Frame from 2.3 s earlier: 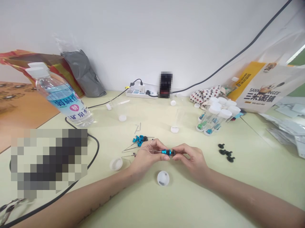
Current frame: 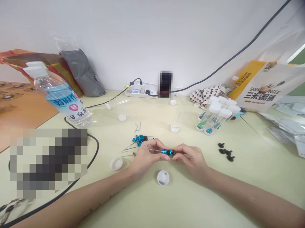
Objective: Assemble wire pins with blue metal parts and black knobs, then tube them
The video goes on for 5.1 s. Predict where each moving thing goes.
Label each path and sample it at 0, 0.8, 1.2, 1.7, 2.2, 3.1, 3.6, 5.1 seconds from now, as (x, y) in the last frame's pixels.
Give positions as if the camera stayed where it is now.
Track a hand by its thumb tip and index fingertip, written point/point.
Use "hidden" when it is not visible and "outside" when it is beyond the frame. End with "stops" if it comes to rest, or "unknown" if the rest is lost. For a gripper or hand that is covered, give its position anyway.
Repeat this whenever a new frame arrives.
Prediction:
right hand: (174, 155)/(172, 156) (175, 154)/(172, 157) (175, 154)/(172, 157) (174, 156)/(172, 146) (175, 155)/(172, 152) (174, 155)/(172, 154) (175, 154)/(172, 156) (175, 153)/(171, 151)

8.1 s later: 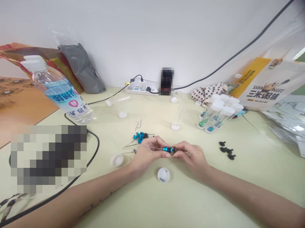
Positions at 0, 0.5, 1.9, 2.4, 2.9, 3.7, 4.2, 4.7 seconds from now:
right hand: (176, 153)/(174, 153) (174, 152)/(173, 144) (175, 152)/(173, 152) (176, 151)/(172, 147) (176, 151)/(172, 150) stops

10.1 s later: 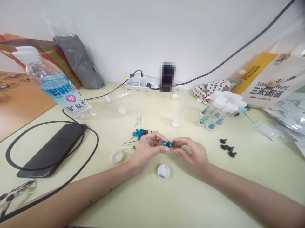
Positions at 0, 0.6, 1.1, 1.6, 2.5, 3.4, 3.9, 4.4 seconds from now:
right hand: (176, 148)/(174, 142) (177, 149)/(174, 147) (176, 149)/(173, 146) (176, 150)/(173, 147) (175, 149)/(173, 149) stops

